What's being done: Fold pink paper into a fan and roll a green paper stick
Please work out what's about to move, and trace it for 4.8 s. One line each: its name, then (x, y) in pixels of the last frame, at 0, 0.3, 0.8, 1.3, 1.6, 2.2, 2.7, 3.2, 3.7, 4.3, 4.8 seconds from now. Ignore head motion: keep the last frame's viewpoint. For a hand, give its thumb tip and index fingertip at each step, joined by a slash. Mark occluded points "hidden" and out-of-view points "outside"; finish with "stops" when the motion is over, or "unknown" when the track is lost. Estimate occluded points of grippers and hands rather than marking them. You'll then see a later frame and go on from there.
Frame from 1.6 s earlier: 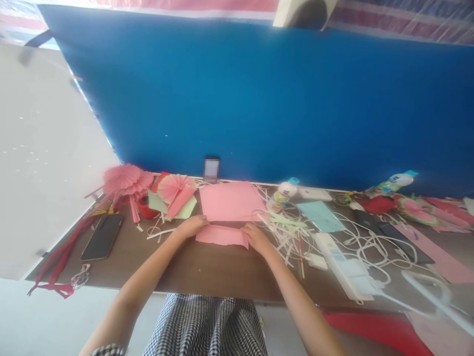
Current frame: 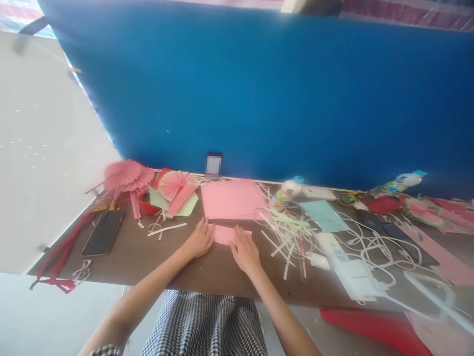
pleated pink paper: (224, 234) (229, 236) (225, 242) (230, 219) (226, 226) stops
left hand: (213, 238)/(216, 225) (212, 235)/(214, 223) (211, 230)/(209, 229) (213, 224)/(216, 224) (213, 229)/(213, 230) (211, 231)/(205, 229) (208, 227)/(201, 227) (207, 221)/(199, 227) (207, 223)/(212, 218) (212, 238)/(222, 226) (213, 241)/(219, 227)
right hand: (233, 241)/(234, 227) (247, 242)/(247, 232) (242, 238)/(242, 237) (252, 230)/(247, 233) (235, 236)/(232, 234) (236, 235)/(238, 236) (245, 235)/(248, 238) (246, 230)/(251, 237) (247, 229)/(245, 226) (226, 235)/(222, 224) (232, 242)/(231, 228)

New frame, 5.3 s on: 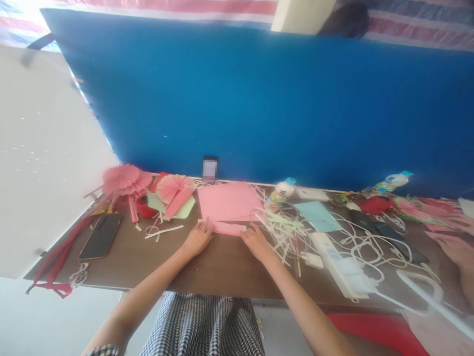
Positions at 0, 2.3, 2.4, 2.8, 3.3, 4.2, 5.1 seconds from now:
left hand: (211, 235)/(215, 226) (205, 226)/(211, 228) unknown
right hand: (250, 237)/(240, 238) (251, 234)/(248, 237) (250, 234)/(248, 237) (250, 236)/(247, 239) (242, 234)/(241, 234) (235, 235)/(231, 236) (230, 236)/(234, 240)

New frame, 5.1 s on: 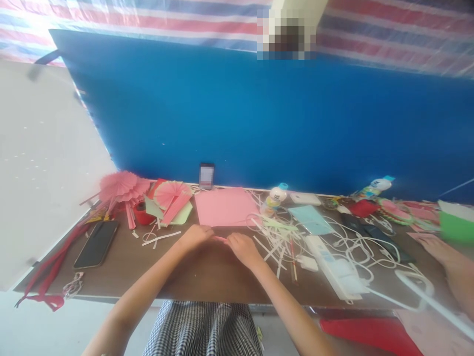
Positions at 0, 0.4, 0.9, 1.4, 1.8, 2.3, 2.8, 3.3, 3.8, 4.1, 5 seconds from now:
left hand: (215, 239)/(208, 237) (226, 246)/(220, 247) (215, 239)/(201, 239) (211, 241)/(202, 245) (212, 235)/(210, 233) (208, 236)/(209, 235) (214, 241)/(216, 240) (211, 245)/(214, 242) (212, 241)/(213, 241) (208, 240)/(209, 241) (204, 232)/(195, 234)
right hand: (227, 241)/(231, 244) (226, 243)/(229, 249) (237, 240)/(242, 246) (243, 240)/(244, 245) (230, 234)/(228, 233) (231, 240)/(226, 239) (232, 241)/(228, 242) (234, 243)/(230, 244) (227, 244)/(222, 242) (226, 241)/(226, 243) (238, 236)/(243, 241)

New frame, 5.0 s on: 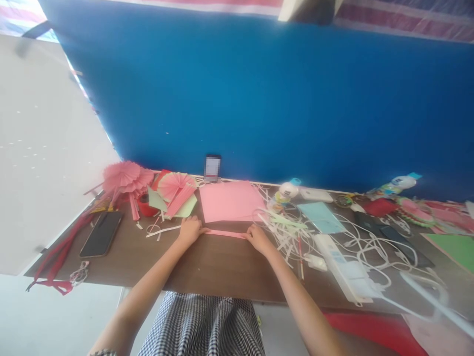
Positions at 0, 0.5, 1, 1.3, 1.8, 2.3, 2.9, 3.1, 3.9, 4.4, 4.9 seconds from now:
pleated pink paper: (224, 233) (224, 232) (224, 239) (233, 252) (237, 250) (246, 247) (237, 242) (236, 235) (237, 231) (234, 226) (233, 225)
left hand: (208, 226)/(199, 227) (208, 232)/(207, 232) (207, 238)/(204, 242) (212, 241)/(207, 244) (223, 222)/(226, 225) (233, 215)/(236, 217) (223, 209)/(228, 211) (222, 205)/(226, 207) (226, 208)/(229, 208) (220, 201)/(222, 202) (217, 198)/(220, 198)
right hand: (243, 231)/(248, 237) (246, 238)/(242, 239) (246, 238)/(243, 240) (226, 245)/(224, 243) (230, 232)/(230, 239) (241, 235)/(240, 242) (238, 239)/(237, 246) (238, 236)/(239, 246) (244, 236)/(241, 244) (244, 237)/(241, 244) (246, 242)/(244, 248)

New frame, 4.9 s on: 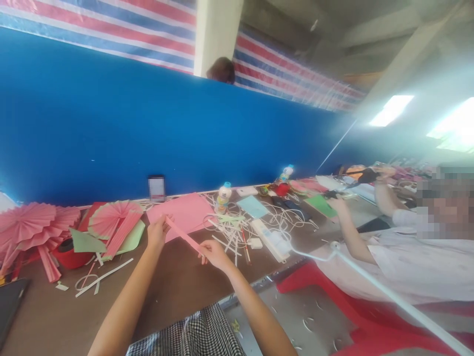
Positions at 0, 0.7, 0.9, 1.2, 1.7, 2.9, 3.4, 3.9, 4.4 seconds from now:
pleated pink paper: (184, 236) (186, 233) (190, 236) (187, 232) (184, 235) (183, 225) (185, 216) (180, 218) (177, 220)
left hand: (165, 215)/(168, 215) (165, 214)/(170, 215) (175, 218)/(177, 218) (171, 215)/(172, 214) (168, 216)/(169, 218) (184, 233)/(186, 235) (181, 225)/(181, 233) (178, 221)/(179, 230) (174, 221)/(175, 232)
right hand: (198, 247)/(198, 254) (200, 243)/(200, 250) (201, 243)/(201, 250) (198, 240)/(198, 247) (194, 240)/(194, 247) (193, 240)/(190, 245) (186, 218)/(187, 223) (181, 220)/(181, 225) (221, 217)/(220, 218)

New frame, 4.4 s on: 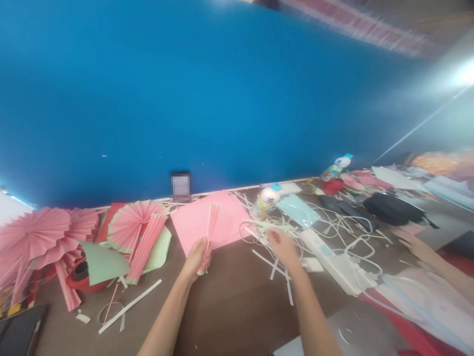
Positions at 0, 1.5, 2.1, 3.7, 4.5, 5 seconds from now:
pleated pink paper: (210, 235) (212, 233) (207, 230) (193, 228) (174, 229) (192, 228)
flat pink paper sheet: (216, 221) (216, 221) (216, 221) (216, 221) (225, 211) (220, 205)
left hand: (207, 238)/(208, 251) (210, 238)/(211, 243) (205, 237)/(208, 239) (193, 233)/(196, 235) (176, 237)/(180, 235) (193, 235)/(199, 230)
right hand: (268, 233)/(266, 234) (156, 280)/(154, 284) (114, 332)/(108, 334) (200, 245)/(195, 240) (232, 228)/(232, 222) (224, 233)/(223, 229)

